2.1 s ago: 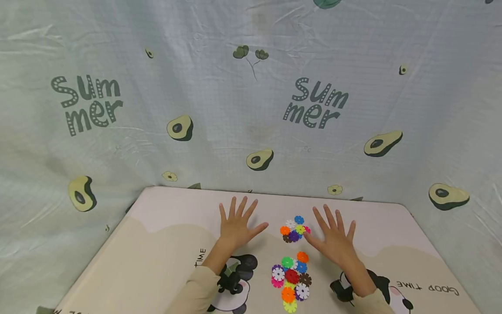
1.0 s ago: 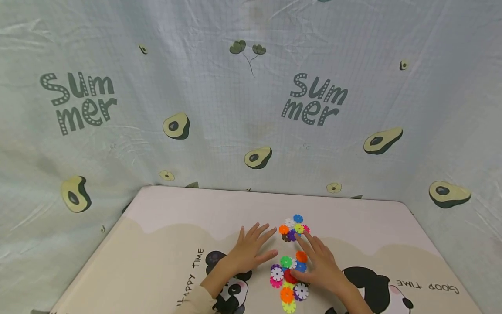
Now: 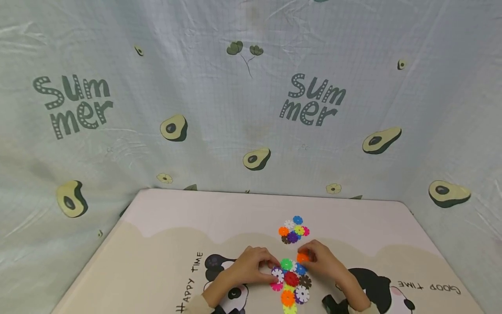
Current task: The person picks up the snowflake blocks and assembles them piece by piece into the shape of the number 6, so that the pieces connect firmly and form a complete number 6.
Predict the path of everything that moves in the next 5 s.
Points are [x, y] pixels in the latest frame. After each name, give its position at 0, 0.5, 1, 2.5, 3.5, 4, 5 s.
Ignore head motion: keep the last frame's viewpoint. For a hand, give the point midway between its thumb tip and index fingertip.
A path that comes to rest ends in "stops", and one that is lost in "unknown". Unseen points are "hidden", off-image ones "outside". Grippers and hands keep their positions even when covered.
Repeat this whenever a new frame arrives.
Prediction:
white snowflake block: [278, 276] [279, 275] [280, 270] [283, 260] [282, 265] [282, 261] [275, 254]
orange snowflake block: [303, 258] [303, 258] [303, 252] [292, 258] [289, 263] [291, 258] [284, 251]
left hand: [276, 273] [277, 272] [276, 270] [279, 263] [279, 266] [278, 262] [275, 252]
right hand: [296, 260] [298, 256] [299, 249] [290, 258] [286, 262] [288, 258] [288, 266]

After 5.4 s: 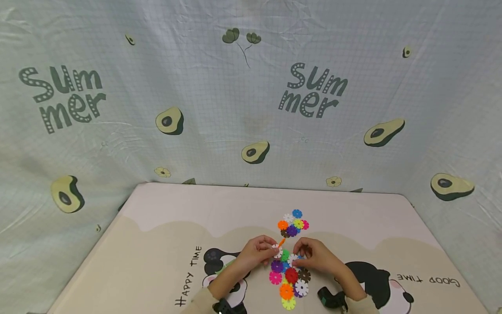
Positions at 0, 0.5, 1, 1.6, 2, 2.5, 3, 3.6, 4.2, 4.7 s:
white snowflake block: [277, 251] [278, 252] [279, 254] [279, 254] [277, 254] [275, 252] [278, 253] [278, 271] [280, 276] [281, 274]
orange snowflake block: [282, 243] [284, 244] [285, 248] [286, 249] [284, 251] [283, 249] [285, 249] [283, 262] stops
white snowflake block: [293, 260] [295, 247] [295, 244] [294, 246] [292, 250] [291, 249] [292, 247] [287, 254] [284, 256] [283, 254]
left hand: [275, 246] [275, 248] [276, 252] [277, 252] [276, 251] [274, 248] [276, 250] [278, 252] [280, 255] [277, 252]
right hand: [290, 258] [292, 246] [293, 241] [292, 243] [288, 245] [287, 244] [288, 241] [284, 246] [288, 247] [294, 262]

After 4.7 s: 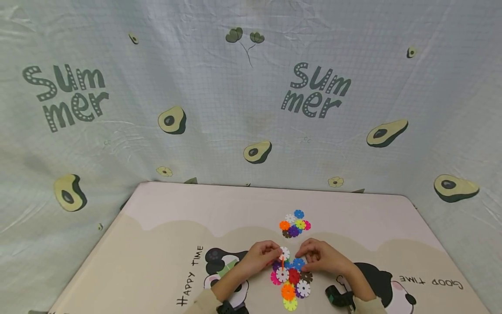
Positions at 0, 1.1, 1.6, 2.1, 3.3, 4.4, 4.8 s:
blue snowflake block: [299, 263] [294, 253] [292, 253] [292, 257] [283, 243] [287, 244] [289, 245]
red snowflake block: [294, 276] [294, 276] [294, 276] [294, 276] [295, 274] [296, 247] [298, 242]
right hand: [296, 263] [294, 251] [290, 252] [289, 255] [287, 268] [294, 250] [297, 244]

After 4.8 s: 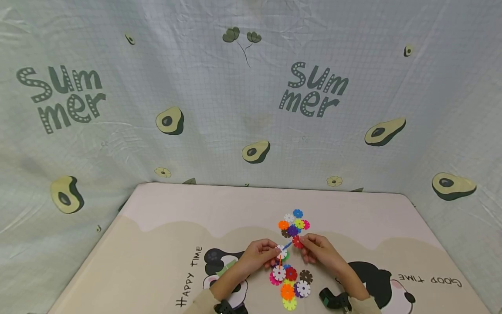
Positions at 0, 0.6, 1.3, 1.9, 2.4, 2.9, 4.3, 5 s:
white snowflake block: [279, 273] [278, 274] [277, 277] [280, 289] [277, 298] [278, 297] stops
orange snowflake block: [280, 263] [280, 264] [279, 267] [279, 278] [274, 287] [276, 285] stops
white snowflake block: [282, 252] [281, 253] [282, 256] [277, 267] [272, 275] stops
blue snowflake block: [288, 245] [289, 247] [288, 252] [282, 259] [278, 265] [277, 264] stops
red snowflake block: [297, 242] [296, 243] [294, 247] [287, 253] [284, 258] [281, 256] stops
right hand: [296, 243] [295, 245] [292, 248] [287, 253] [282, 252] [278, 249] [285, 251] [286, 250]

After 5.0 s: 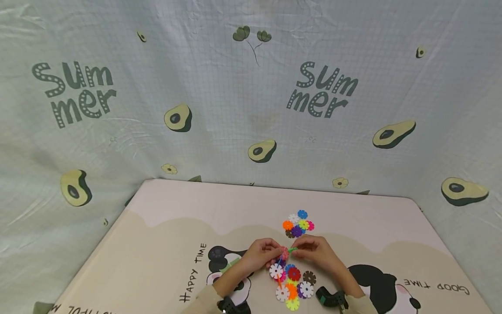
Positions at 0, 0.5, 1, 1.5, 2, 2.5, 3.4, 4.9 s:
white snowflake block: [282, 293] [284, 295] [285, 296] [283, 297] [282, 296] [283, 296] [283, 297] [285, 305]
orange snowflake block: [279, 282] [280, 283] [279, 287] [278, 286] [276, 286] [277, 287] [277, 286] [278, 295]
white snowflake block: [276, 270] [277, 272] [274, 276] [272, 276] [272, 275] [272, 275] [272, 276] [271, 285]
blue snowflake block: [279, 261] [280, 262] [276, 266] [275, 265] [274, 265] [273, 266] [273, 265] [272, 273]
red snowflake block: [284, 254] [284, 255] [281, 260] [280, 259] [279, 261] [279, 260] [278, 261] [274, 265]
green snowflake block: [293, 249] [291, 251] [288, 252] [286, 255] [286, 257] hidden hidden [281, 257]
red snowflake block: [294, 274] [294, 274] [294, 274] [294, 274] [293, 273] [297, 267] [296, 249] [289, 252]
right hand: [290, 250] [288, 251] [287, 250] [290, 263] [290, 271] [293, 261] [292, 243] [284, 246]

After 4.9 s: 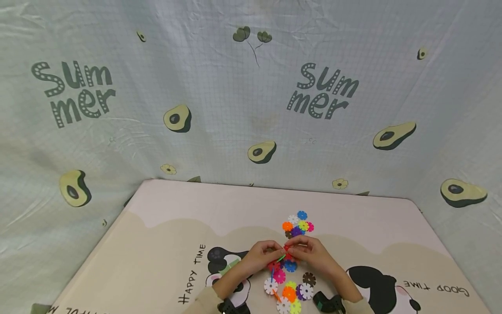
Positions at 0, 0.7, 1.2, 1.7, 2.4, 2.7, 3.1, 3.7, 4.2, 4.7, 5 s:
green snowflake block: [281, 258] [277, 258] [276, 258] [276, 258] [276, 259] [276, 260] [276, 259] [273, 255] stops
red snowflake block: [289, 253] [283, 251] [282, 251] [283, 252] [282, 254] [282, 255] [283, 253] [278, 249] stops
blue snowflake block: [290, 265] [290, 265] [291, 259] [293, 252] [291, 252] [289, 254] [291, 252] [286, 246] stops
purple snowflake block: [280, 264] [280, 264] [280, 264] [280, 264] [280, 264] [280, 264] [280, 264] [280, 264] [281, 262] [288, 257] [291, 252]
left hand: [282, 253] [278, 250] [277, 250] [278, 250] [278, 252] [278, 253] [278, 251] [274, 245] stops
right hand: [284, 247] [285, 263] [289, 256] [293, 250] [290, 254] [289, 255] [288, 251] [277, 262] [279, 259] [286, 250] [288, 245]

